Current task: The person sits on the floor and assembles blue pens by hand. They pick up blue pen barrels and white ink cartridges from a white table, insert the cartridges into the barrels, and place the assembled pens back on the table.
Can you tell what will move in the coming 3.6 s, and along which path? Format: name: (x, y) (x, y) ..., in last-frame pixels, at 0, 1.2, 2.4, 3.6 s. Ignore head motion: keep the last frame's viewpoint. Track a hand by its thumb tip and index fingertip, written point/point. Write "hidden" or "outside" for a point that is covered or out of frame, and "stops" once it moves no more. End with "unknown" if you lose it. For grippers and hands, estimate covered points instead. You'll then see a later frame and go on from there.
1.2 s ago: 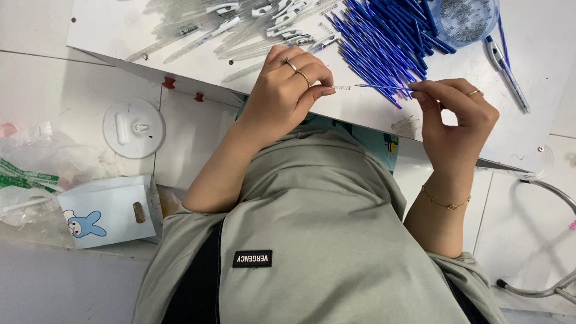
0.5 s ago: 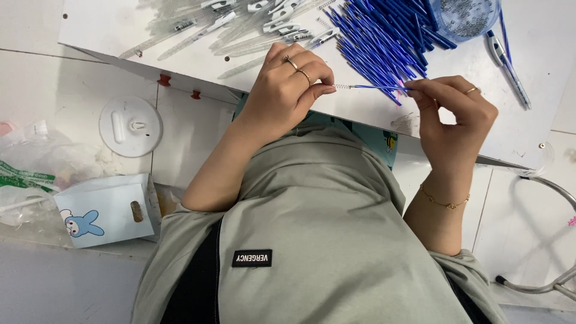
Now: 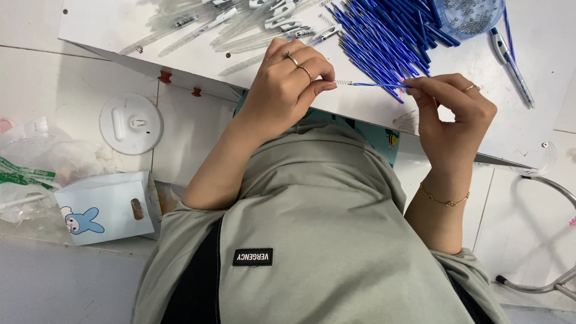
blue ink cartridge: (385, 86) (397, 75) (412, 71) (415, 70)
small metal spring: (344, 83) (371, 67) (385, 65) (390, 62)
left hand: (334, 75)/(327, 81) (303, 135)/(294, 126) (294, 129)/(302, 134) (301, 35)/(295, 22)
right hand: (415, 82)/(408, 83) (419, 79)/(411, 75) (436, 81)/(427, 76) (436, 81)/(428, 75)

